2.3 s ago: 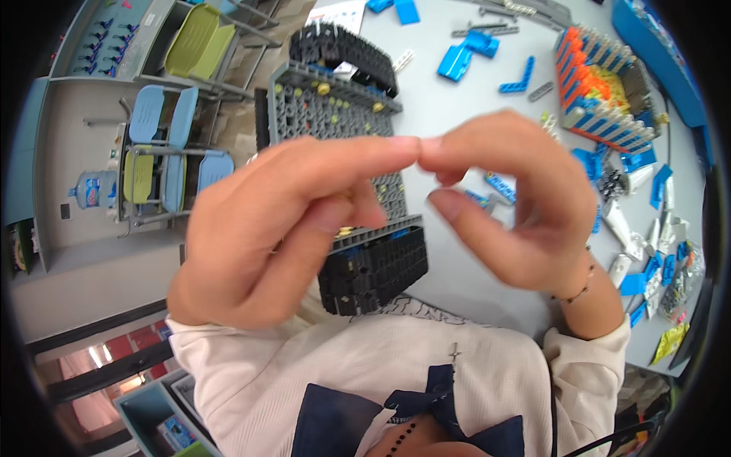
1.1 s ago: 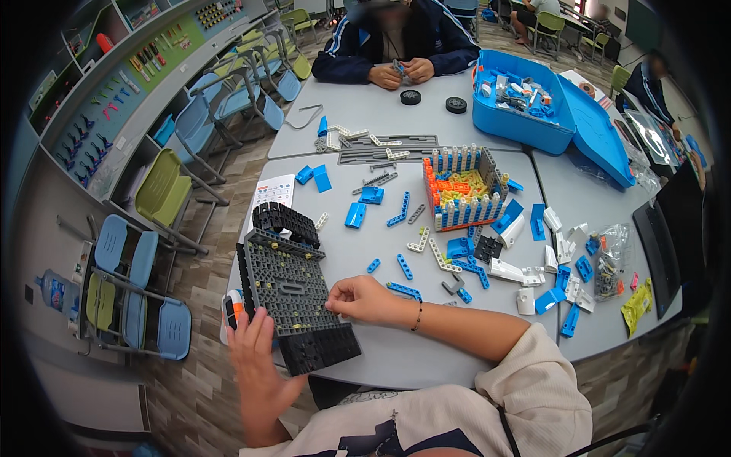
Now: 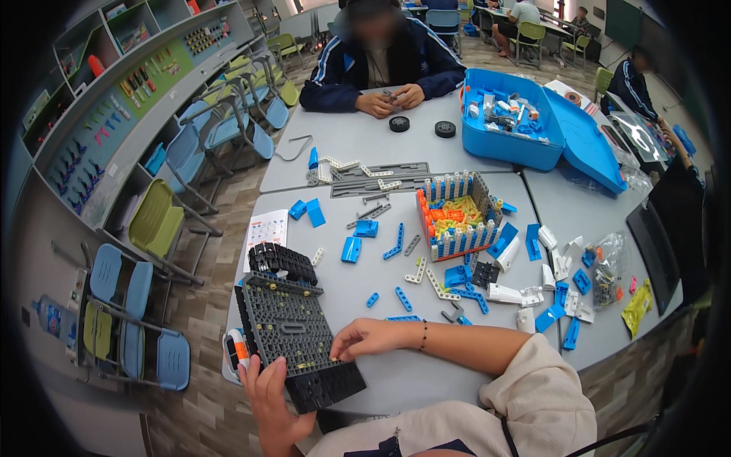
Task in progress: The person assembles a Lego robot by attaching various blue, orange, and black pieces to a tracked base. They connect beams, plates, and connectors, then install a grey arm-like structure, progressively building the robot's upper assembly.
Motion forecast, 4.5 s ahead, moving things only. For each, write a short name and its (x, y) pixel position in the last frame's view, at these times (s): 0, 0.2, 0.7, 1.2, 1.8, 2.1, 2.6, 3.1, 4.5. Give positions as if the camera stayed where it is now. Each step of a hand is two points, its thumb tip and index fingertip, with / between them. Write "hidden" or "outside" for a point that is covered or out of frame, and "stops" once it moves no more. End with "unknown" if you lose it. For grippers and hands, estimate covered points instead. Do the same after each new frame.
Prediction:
blue, orange and white tracked Lego robot: (288, 326) (288, 326) (286, 326) (285, 329) (285, 325) (285, 323) (283, 324) (252, 343) (287, 310)
left hand: (314, 401)/(280, 363) (315, 401)/(280, 363) (317, 395)/(281, 358) (313, 392)/(288, 352) (310, 395)/(286, 352) (313, 387)/(285, 351) (311, 381)/(249, 333) (288, 380)/(250, 318) (357, 361)/(367, 329)
right hand: (342, 363)/(333, 360) (366, 390)/(333, 357) (356, 384)/(332, 350) (361, 375)/(338, 350) (350, 379)/(336, 350) (345, 379)/(334, 350) (336, 381)/(327, 348) (292, 392)/(289, 366) (383, 386)/(372, 353)

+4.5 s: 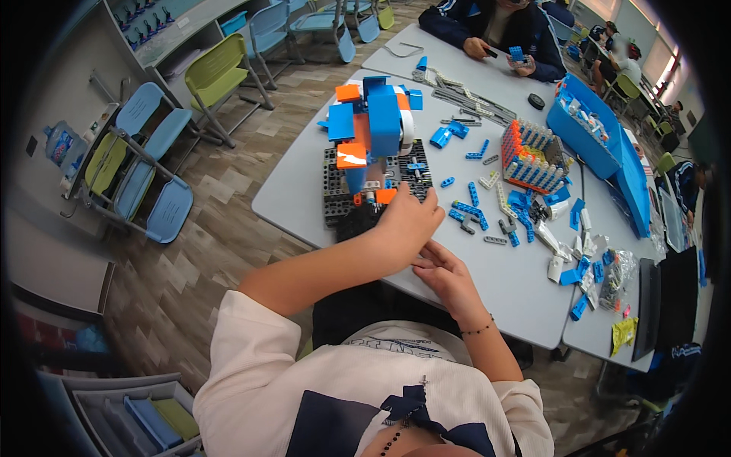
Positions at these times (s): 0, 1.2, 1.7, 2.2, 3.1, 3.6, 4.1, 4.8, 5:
blue, orange and white tracked Lego robot: (371, 154) (371, 173) (377, 167) stops
long blue angled beam: (472, 211) (472, 211) (463, 206) (444, 271) (380, 284) (390, 299) (403, 294) (425, 296) (428, 295)
left hand: (408, 235)/(436, 204) (324, 230)/(324, 208) (346, 205)/(344, 190) (353, 247)/(341, 227) (353, 279)/(336, 258) (366, 286)/(347, 266) (381, 288)/(366, 269) (395, 303)/(399, 276) (399, 300)/(402, 279)
right hand: (423, 271)/(419, 238) (491, 237)/(486, 226) (475, 212)/(475, 207) (457, 277)/(450, 277) (513, 207)/(510, 201) (563, 149)/(561, 144) (529, 164)/(527, 159) (540, 149)/(529, 145) (535, 154)/(525, 151)

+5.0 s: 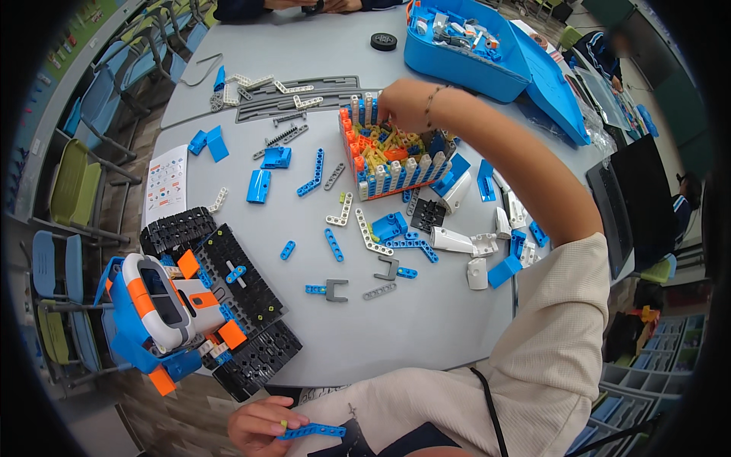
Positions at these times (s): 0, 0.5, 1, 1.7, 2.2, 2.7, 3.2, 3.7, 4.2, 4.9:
long blue angled beam: (312, 430) (309, 431) (300, 432) outside outside outside (272, 452) (274, 453) outside outside
yellow-green connector pin: hidden hidden hidden (282, 430) outside (282, 446) (279, 431) (282, 430) outside outside
left hand: (289, 445)/(281, 426) (288, 442)/(279, 426) (280, 434)/(258, 420) (276, 456)/(221, 426) outside/(229, 446) (277, 453)/(234, 433) (274, 442)/(230, 424) (262, 444)/(237, 425) outside outside
right hand: (400, 123)/(387, 122) (406, 139)/(397, 132) (397, 144)/(394, 133) (281, 428)/(288, 404) (287, 455)/(293, 444) (283, 442)/(288, 431) (276, 427)/(283, 416) (279, 427)/(293, 412) outside outside

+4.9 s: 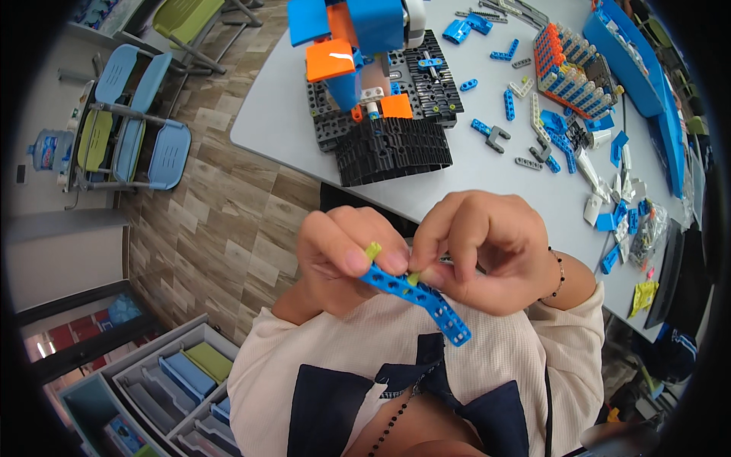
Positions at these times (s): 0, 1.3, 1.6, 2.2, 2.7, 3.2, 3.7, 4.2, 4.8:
long blue angled beam: (419, 297) (358, 134) (352, 119) (352, 115) (358, 111) (357, 105) (373, 98) (386, 96) (386, 97)
yellow-green connector pin: (415, 278) hidden hidden (389, 100) (388, 99) hidden hidden hidden hidden
left hand: (387, 295)/(349, 254) (345, 134)/(328, 93) (350, 132)/(341, 88) (356, 128)/(342, 93) (355, 125)/(340, 96) (353, 119)/(342, 102) (351, 121)/(339, 103) stops
right hand: (431, 283)/(456, 277) (402, 130)/(406, 114) (394, 118)/(397, 104) (403, 113)/(398, 99) (401, 112)/(397, 93) (402, 109)/(398, 93) (406, 107)/(403, 89) (410, 103)/(408, 89) (409, 101)/(408, 88)

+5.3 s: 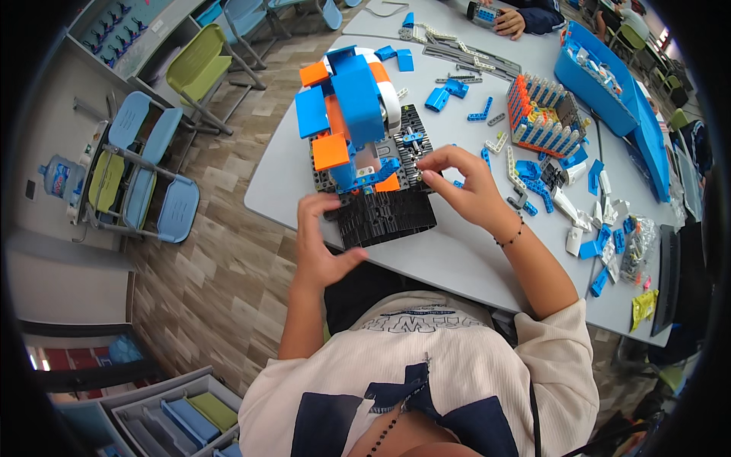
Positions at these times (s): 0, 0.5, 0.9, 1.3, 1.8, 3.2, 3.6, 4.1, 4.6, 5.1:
blue, orange and white tracked Lego robot: (363, 144) (333, 154) (307, 153) (312, 152) (317, 153) (317, 152) (322, 151) (354, 136) stops
long blue angled beam: (377, 177) (377, 177) (377, 177) (283, 180) (290, 184) (291, 183) (302, 179) (369, 167) (367, 170) (353, 173)
grey claw with short blue beam: hidden (470, 188) (470, 188) (474, 192) (440, 195) (310, 200) (325, 191) (386, 174) (389, 174) (383, 178)
left hand: (366, 237)/(336, 200) (293, 232)/(289, 199) (247, 227)/(241, 192) (277, 208)/(275, 181) (288, 190)/(294, 169) (286, 198)/(293, 173) (303, 191)/(306, 168) (372, 181)/(369, 161) (367, 186)/(366, 162) (356, 190)/(355, 165)
right hand: (425, 178)/(422, 167) (454, 241)/(446, 225) (461, 225)/(455, 211) (481, 196)/(482, 182) (433, 209)/(437, 193) (463, 226)/(460, 207) (487, 229)/(485, 213) (519, 200)/(519, 184) (572, 160)/(574, 146) (557, 106)/(552, 103)

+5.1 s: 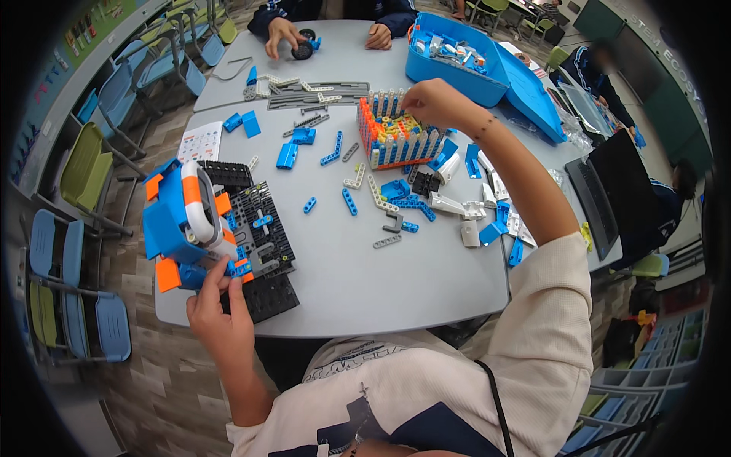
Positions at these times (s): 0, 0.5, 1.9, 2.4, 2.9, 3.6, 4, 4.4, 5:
grey claw with short blue beam: (250, 266) (247, 274) (268, 277) (264, 275) (262, 276) (264, 267) (259, 268) stops
left hand: (236, 281)/(225, 260) (239, 288)/(227, 262) (244, 276)/(236, 249) (247, 277)/(236, 252) (244, 275)/(235, 254) (247, 284)/(238, 256) stops
right hand: (411, 110)/(406, 109) (407, 126)/(399, 121) (248, 263)/(254, 272) (246, 261)/(251, 273) (247, 261)/(250, 273) (268, 277)/(262, 261) (267, 276)/(258, 262) (264, 277)/(257, 261) (261, 271)/(257, 257)

